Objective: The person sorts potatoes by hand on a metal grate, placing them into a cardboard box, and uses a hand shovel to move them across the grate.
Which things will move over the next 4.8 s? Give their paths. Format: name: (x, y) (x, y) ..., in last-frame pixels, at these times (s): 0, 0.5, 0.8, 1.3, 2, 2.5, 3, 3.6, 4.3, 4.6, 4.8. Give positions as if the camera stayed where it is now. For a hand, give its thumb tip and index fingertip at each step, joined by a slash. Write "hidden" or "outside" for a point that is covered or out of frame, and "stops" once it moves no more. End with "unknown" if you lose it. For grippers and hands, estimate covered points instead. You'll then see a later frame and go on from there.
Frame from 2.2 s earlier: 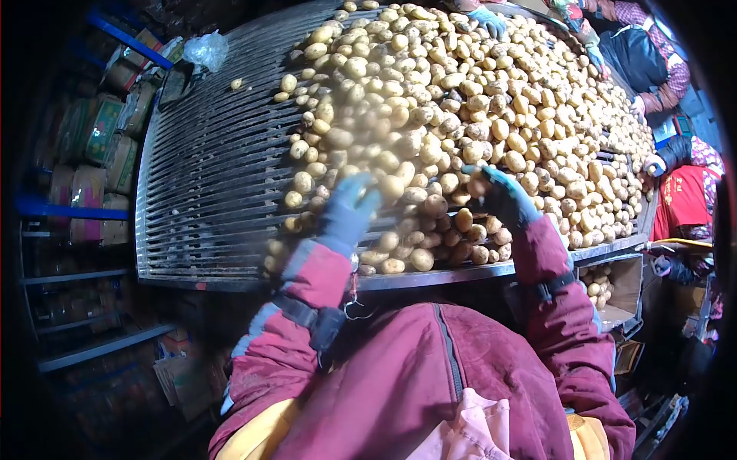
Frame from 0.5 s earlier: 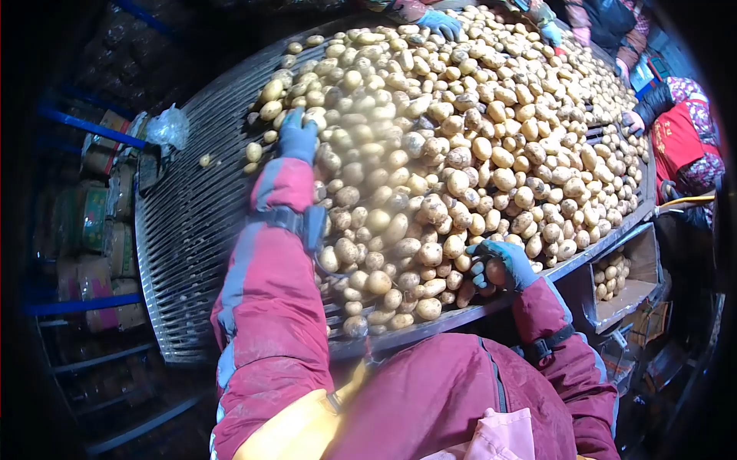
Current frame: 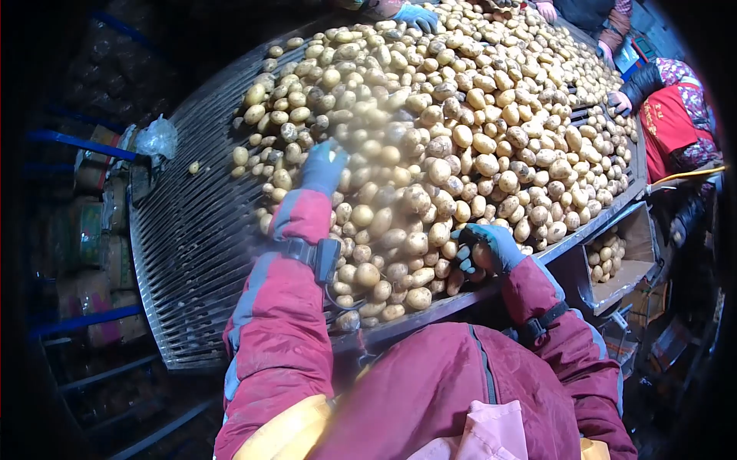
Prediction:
yellow potato: (483, 256) (489, 267) (532, 296) (612, 310) hidden hidden hidden hidden hidden hidden hidden
yellow potato: (335, 154) (399, 220) (522, 279) (619, 289) hidden hidden hidden hidden hidden hidden hidden
round yellow potato: hidden hidden hidden hidden hidden hidden hidden hidden (480, 155) (529, 206) (562, 239)
left hand: (345, 153)/(336, 143) (371, 184)/(409, 183) (540, 259)/(533, 241) (480, 260)/(475, 237) (486, 264)/(478, 238) (405, 161)/(379, 141) (487, 168)/(474, 144) (476, 127)/(462, 103) (485, 160)/(482, 139) (535, 215)/(528, 181) (570, 250)/(561, 217)
right hand: (474, 250)/(457, 238) (478, 236)/(458, 249) (526, 264)/(512, 278) (630, 286)/(612, 281) (603, 228)/(584, 228) (579, 193)/(581, 183) (578, 194)/(581, 181) (579, 193)/(582, 181) (581, 193)/(585, 182) (586, 202)/(590, 189) (583, 231)/(570, 218)

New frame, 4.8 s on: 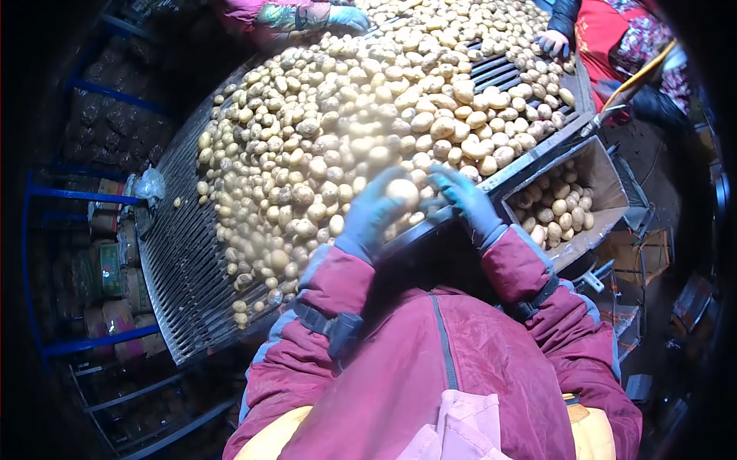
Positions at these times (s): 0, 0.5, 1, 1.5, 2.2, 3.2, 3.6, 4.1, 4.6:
round yellow potato: (401, 194) (542, 219) hidden hidden hidden hidden hidden hidden hidden
oval yellow potato: hidden hidden hidden hidden (440, 91) (545, 189) hidden hidden hidden
round yellow potato: hidden hidden hidden hidden hidden (374, 172) (377, 194) (360, 183) (360, 183)
left hand: (405, 203)/(403, 174) (431, 220)/(429, 199) (394, 164)/(395, 145) (347, 181)/(349, 167) (375, 182)/(371, 156) (364, 163)/(377, 161) (383, 196)/(387, 178) (320, 168)/(318, 153) (312, 198)/(309, 188)
right hand: (440, 181)/(433, 172) (539, 204)/(534, 202) (504, 166)/(499, 168) (429, 129)/(431, 117) (436, 87)/(435, 86) (549, 171)/(539, 169) (397, 191)/(391, 191) (394, 178)/(391, 176) (402, 175)/(394, 174)

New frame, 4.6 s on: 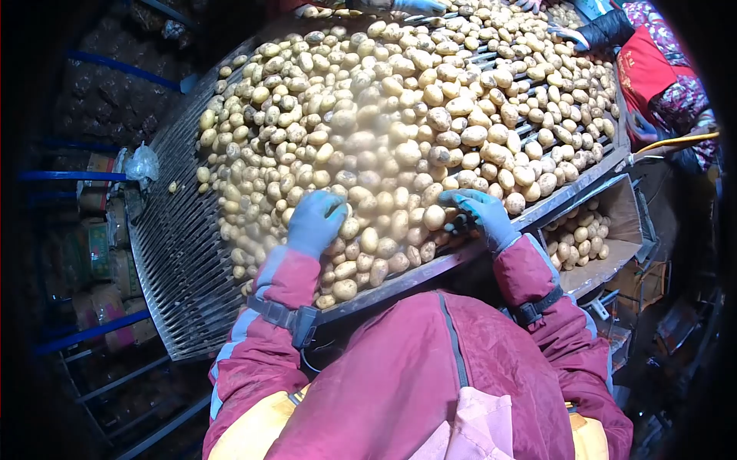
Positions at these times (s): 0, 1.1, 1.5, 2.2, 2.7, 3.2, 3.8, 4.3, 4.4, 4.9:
large blemished potato: hidden (369, 144) (404, 160) (543, 249) (580, 301) (602, 342) hidden hidden hidden hidden
left hand: (347, 210)/(344, 198) (378, 148)/(366, 134) (401, 160)/(404, 144) (444, 237)/(438, 211) (444, 234)/(436, 212) (443, 234)/(433, 212) (450, 241)/(439, 213) (419, 187)/(397, 152) (404, 180)/(379, 148) (439, 198)/(417, 159)
right hand: (457, 199)/(446, 195) (469, 202)/(458, 203) (466, 186)/(450, 183) (557, 221)/(522, 224) (595, 287)/(581, 282) (621, 342)/(618, 339) (634, 278)/(622, 268) (531, 170)/(529, 160) (519, 172)/(522, 159) (514, 173)/(519, 156)

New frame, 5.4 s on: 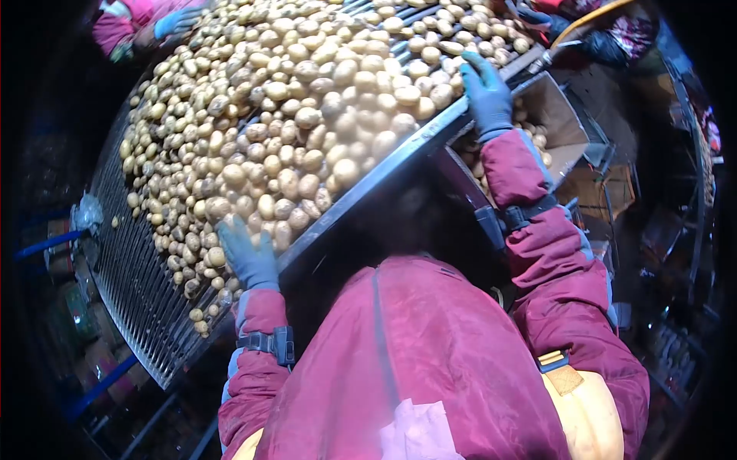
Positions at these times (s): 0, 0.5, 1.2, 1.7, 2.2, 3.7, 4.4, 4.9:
white hand shovel: (544, 210) (544, 210) (542, 208) (596, 213) (341, 143) (189, 307) (188, 301) (191, 299)
left hand: (264, 233)/(236, 216) (262, 235)/(242, 217) (261, 237)/(244, 222) (263, 240)/(244, 225) (263, 259)/(250, 232) (196, 322)/(193, 314) (198, 315)/(201, 305) (206, 312)/(207, 306)
right hand: (463, 72)/(466, 60) (596, 206)/(591, 201) (558, 214)/(554, 216) (636, 213)/(631, 215) (554, 220)/(527, 171) (253, 330)/(258, 322) (252, 322)/(258, 316) (259, 314)/(264, 310)

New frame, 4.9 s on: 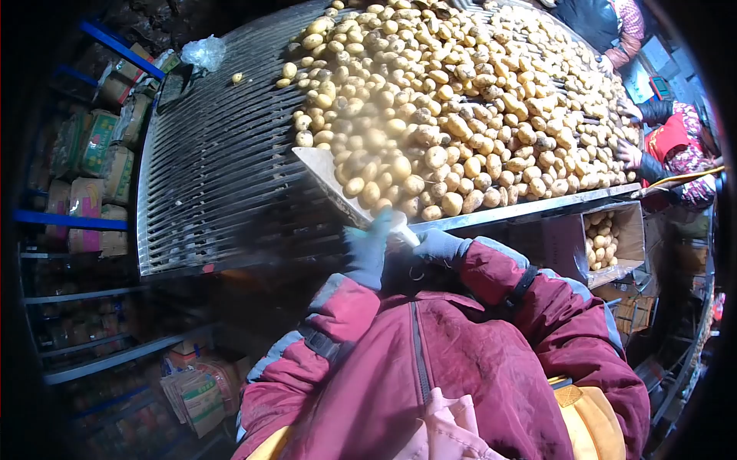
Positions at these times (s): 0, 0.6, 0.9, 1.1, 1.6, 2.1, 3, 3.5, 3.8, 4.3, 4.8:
white hand shovel: (346, 190) (386, 148) (436, 118) (477, 102) (549, 73) (515, 78) (397, 169) (504, 136) (531, 107) (545, 62) (319, 115)
left hand: (392, 207)/(381, 206) (426, 161)/(416, 175) (460, 131)/(443, 129) (500, 113)/(467, 99) (569, 93)/(533, 67) (545, 108)/(493, 83) (436, 199)/(386, 182) (538, 164)/(502, 150) (562, 129)/(525, 109) (569, 86)/(538, 67) (348, 126)/(317, 124)
right hand: (408, 253)/(407, 254) (444, 221)/(443, 220) (487, 184)/(484, 186) (514, 161)/(513, 165) (567, 130)/(561, 132) (535, 157)/(530, 163) (450, 255)/(449, 261) (540, 217)/(536, 219) (562, 178)/(558, 180) (564, 133)/(564, 135) (392, 180)/(392, 186)

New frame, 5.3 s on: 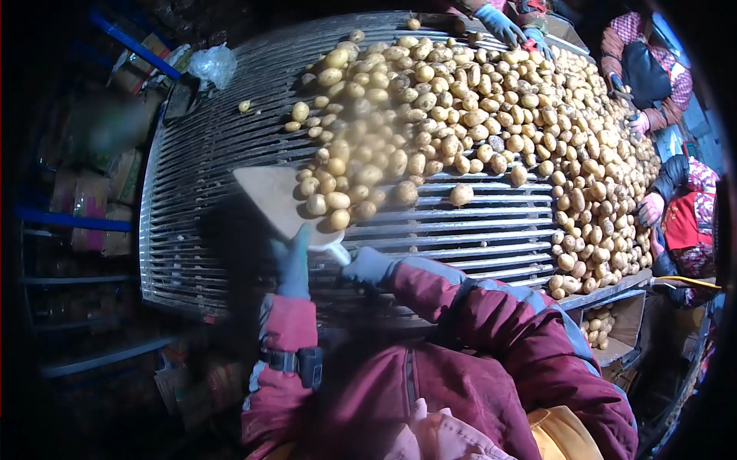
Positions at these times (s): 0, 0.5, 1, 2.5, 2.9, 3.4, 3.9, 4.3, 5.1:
white hand shovel: (288, 205) (424, 133) (580, 121) (505, 182) (585, 178) (640, 156) (555, 220) (537, 261) (627, 208)
left hand: (306, 227)/(282, 218) (447, 153)/(415, 130) (597, 145)/(571, 109) (509, 214)/(482, 180) (599, 203)/(576, 167) (647, 190)/(628, 154) (565, 261)/(538, 215) (545, 299)/(514, 261) (637, 246)/(620, 214)
right hand: (337, 280)/(344, 277) (460, 209)/(455, 211) (578, 192)/(572, 194) (513, 273)/(512, 272) (591, 247)/(586, 245) (627, 231)/(623, 232) (542, 314)/(539, 315) (533, 344)/(531, 345) (620, 280)/(614, 277)

